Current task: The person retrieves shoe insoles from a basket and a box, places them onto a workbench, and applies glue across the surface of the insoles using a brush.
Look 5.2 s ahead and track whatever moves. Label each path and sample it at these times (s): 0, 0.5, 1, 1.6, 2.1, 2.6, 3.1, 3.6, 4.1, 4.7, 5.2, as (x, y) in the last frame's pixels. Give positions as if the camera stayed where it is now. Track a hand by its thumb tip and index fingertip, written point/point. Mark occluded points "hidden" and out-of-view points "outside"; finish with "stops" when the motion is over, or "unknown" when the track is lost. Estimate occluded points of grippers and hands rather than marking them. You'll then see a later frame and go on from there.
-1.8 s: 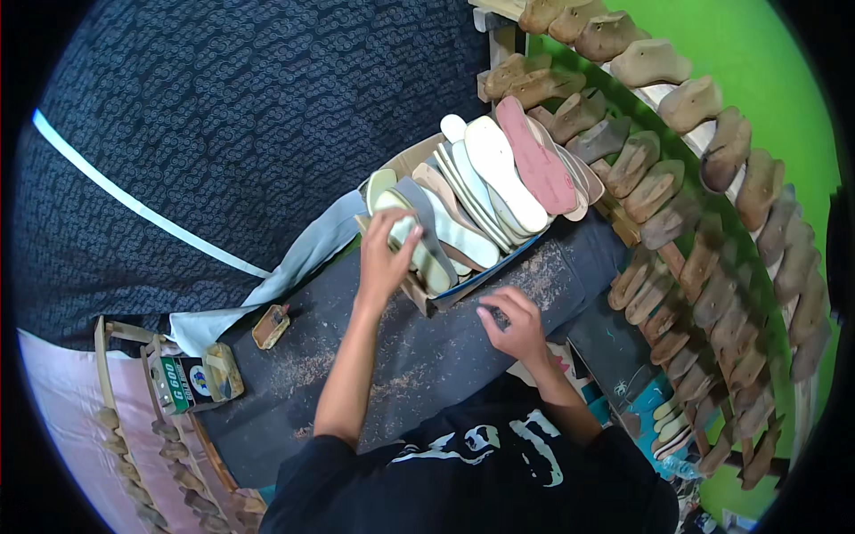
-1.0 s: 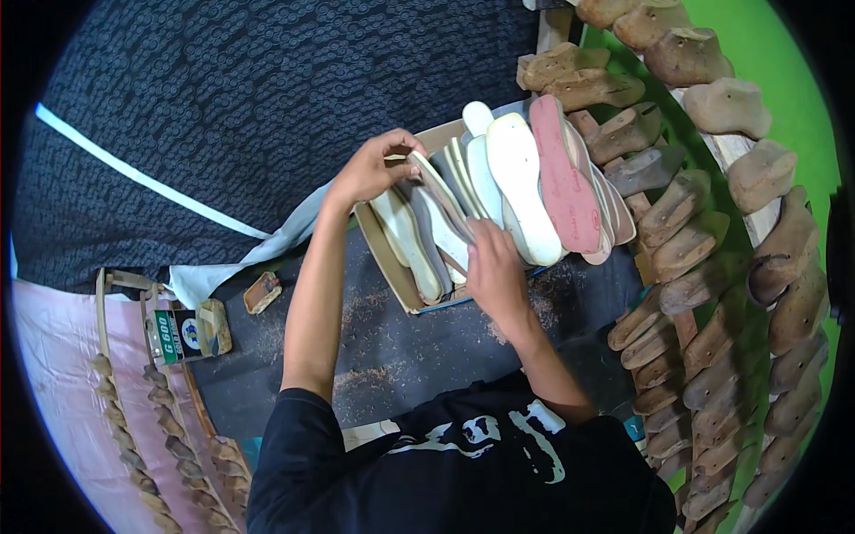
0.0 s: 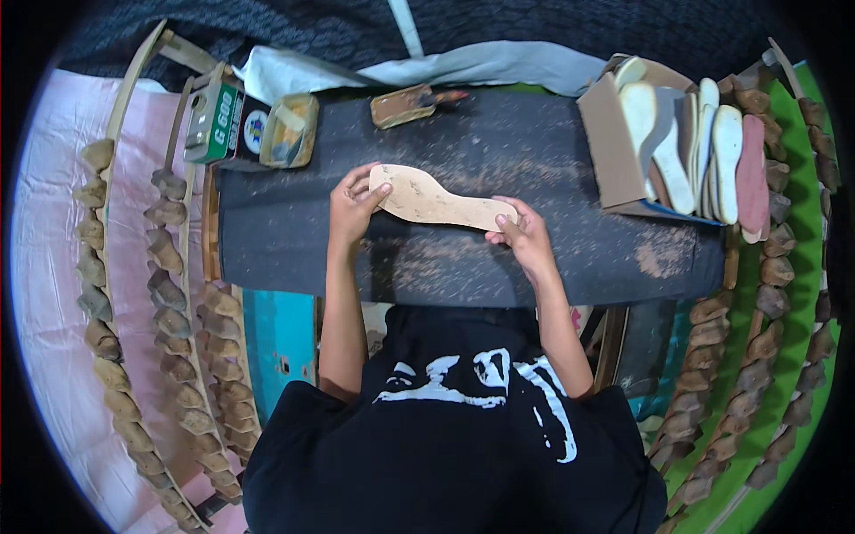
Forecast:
tan and white insole: (441, 204) (394, 220) (392, 217) (400, 219) (400, 219) (400, 219) (392, 223) (397, 219) (397, 220) hidden hidden
red-handled glue brush: (436, 99) (436, 99) (436, 99) (429, 94) (388, 86) (424, 114) (436, 202) (468, 194) (446, 205) (467, 205) (459, 214)
left hand: (387, 186)/(378, 165) (358, 216)/(350, 208) (364, 214)/(351, 193) (410, 177)/(383, 132) (414, 184)/(399, 138) (399, 172)/(382, 137) (376, 249)/(361, 202) (381, 242)/(364, 198) (383, 244)/(367, 199) unknown
right hand: (495, 214)/(493, 200) (453, 215)/(460, 201) (457, 215)/(453, 205) (438, 100)/(447, 96) (412, 100)/(413, 92) (451, 113)/(451, 117) (436, 207)/(450, 199) (463, 197)/(484, 193) (452, 207)/(472, 202) (468, 213)/(480, 204) (461, 216)/(474, 215)

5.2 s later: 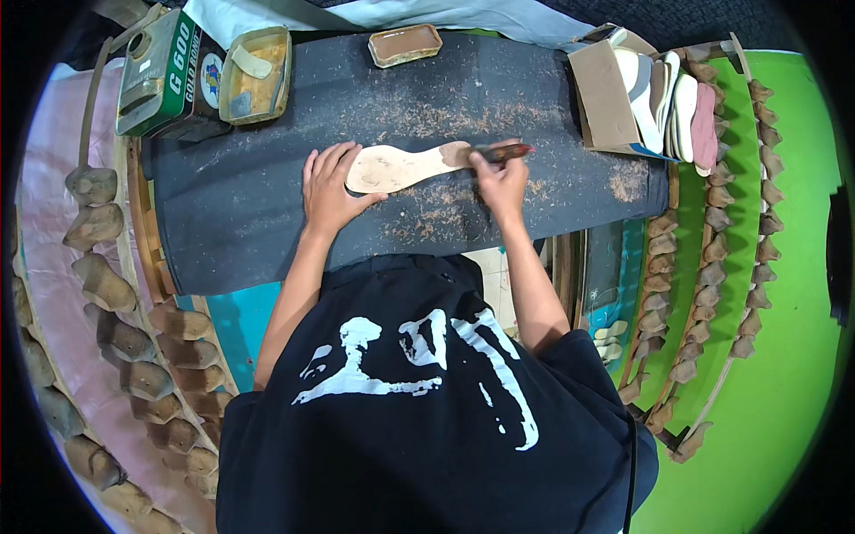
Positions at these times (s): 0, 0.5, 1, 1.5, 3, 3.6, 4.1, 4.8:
tan and white insole: hidden (410, 166) (411, 165) (411, 170) (438, 163) stops
red-handled glue brush: (496, 155) (470, 172) (476, 165) (481, 156) (518, 140) (499, 144) (474, 36) (431, 26)
right hand: (474, 157)/(487, 156) (460, 166)/(471, 167) (457, 167)/(466, 165) (467, 158)/(476, 156) (490, 139)/(506, 141) (479, 148)/(491, 145) (448, 45)/(461, 39) (420, 40)/(431, 26)

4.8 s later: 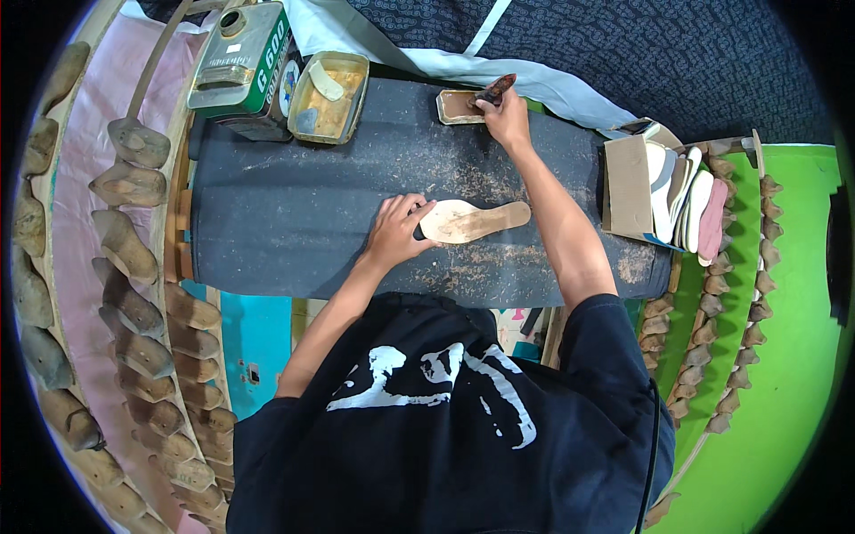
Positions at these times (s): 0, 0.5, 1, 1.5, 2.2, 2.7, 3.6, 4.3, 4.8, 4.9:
red-handled glue brush: (492, 92) (515, 108) (482, 212) (450, 202) (466, 214) (459, 195) (444, 208) (439, 210) (443, 215) (446, 223)
left hand: (437, 246)/(435, 205) (438, 247)/(435, 205) (438, 241)/(436, 192) (437, 239)/(434, 184) stops
right hand: (480, 103)/(491, 92) (489, 118)/(505, 111) (461, 215)/(474, 211) (445, 211)/(453, 203) (461, 215)/(470, 213) (449, 204)/(475, 184) (441, 210)/(454, 202) (429, 218)/(442, 207) (434, 228)/(442, 207) (435, 235)/(440, 213)

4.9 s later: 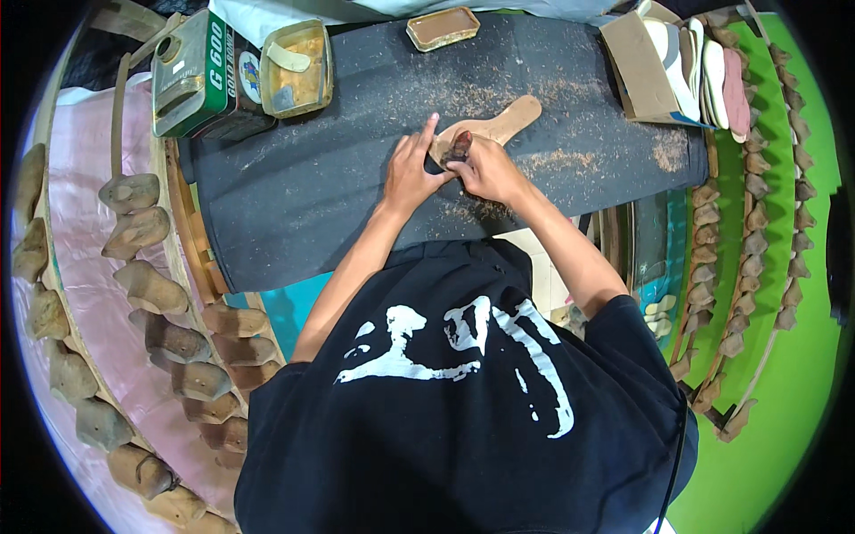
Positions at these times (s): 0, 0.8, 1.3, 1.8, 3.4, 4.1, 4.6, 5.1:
red-handled glue brush: (458, 147) (452, 152) (478, 164) (523, 136) (501, 24) outside (480, 151) (466, 151)
left hand: (454, 170)/(434, 111) (451, 170)/(438, 119) (449, 174)/(438, 139) stops
right hand: (452, 163)/(449, 138) (458, 166)/(459, 156) (473, 167)/(477, 160) (503, 141)/(508, 141) (480, 31)/(496, 30) (462, 7)/(483, 2) (465, 157)/(471, 154) (472, 152)/(477, 142)

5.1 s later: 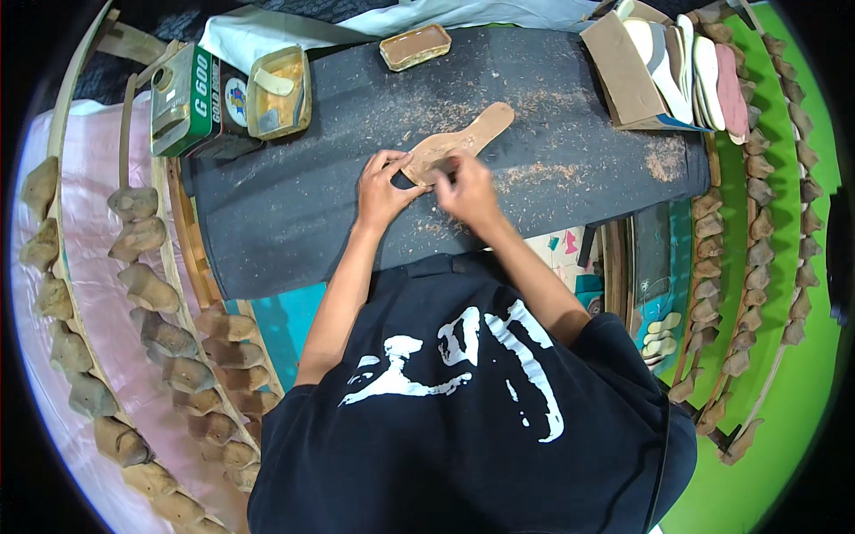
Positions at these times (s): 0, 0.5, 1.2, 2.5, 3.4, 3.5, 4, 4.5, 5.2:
tan and white insole: (458, 143) (460, 145) (453, 150) (450, 153) (457, 152) (457, 152) (457, 152) (457, 152) (466, 183)
red-handled glue brush: (442, 168) (488, 97) (476, 102) (471, 107) (460, 15) (442, 21) (441, 37) stops
left hand: (426, 189)/(413, 155) (425, 189)/(410, 154) (426, 190)/(413, 156) (424, 194)/(397, 137) (414, 145)/(378, 100) (400, 111)/(370, 81) (402, 91)/(375, 72) (392, 149)/(373, 135) (420, 215)/(409, 207)
right hand: (448, 170)/(453, 159) (483, 114)/(495, 98) (460, 127)/(472, 115) (456, 132)/(467, 123) (441, 25)/(445, 22) (427, 31)/(435, 28) (423, 52)/(443, 35) (497, 109)/(503, 97) (527, 157)/(531, 154)

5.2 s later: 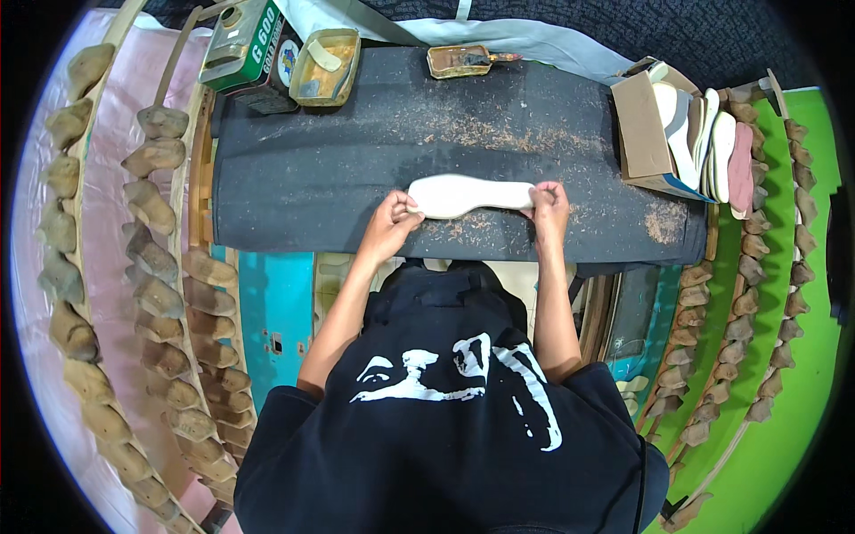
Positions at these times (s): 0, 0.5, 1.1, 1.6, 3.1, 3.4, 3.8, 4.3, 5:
tan and white insole: (470, 195) (455, 243) (408, 356) (401, 419) (372, 392) (366, 401) (366, 401) (366, 401) hidden
left hand: (420, 214)/(412, 205) (410, 270)/(393, 250) (437, 354)/(434, 340) (373, 425)/(368, 416) (360, 390)/(345, 380) (365, 398)/(357, 395) (387, 400)/(381, 407) (457, 327)/(458, 322) (547, 226)/(548, 220)
right hand: (533, 187)/(537, 186) (512, 241)/(514, 231) (463, 346)/(466, 335) (445, 406)/(444, 395) (410, 396)/(405, 385) (419, 393)/(415, 384) (433, 379)/(435, 378) (503, 321)/(502, 316) (578, 234)/(580, 231)

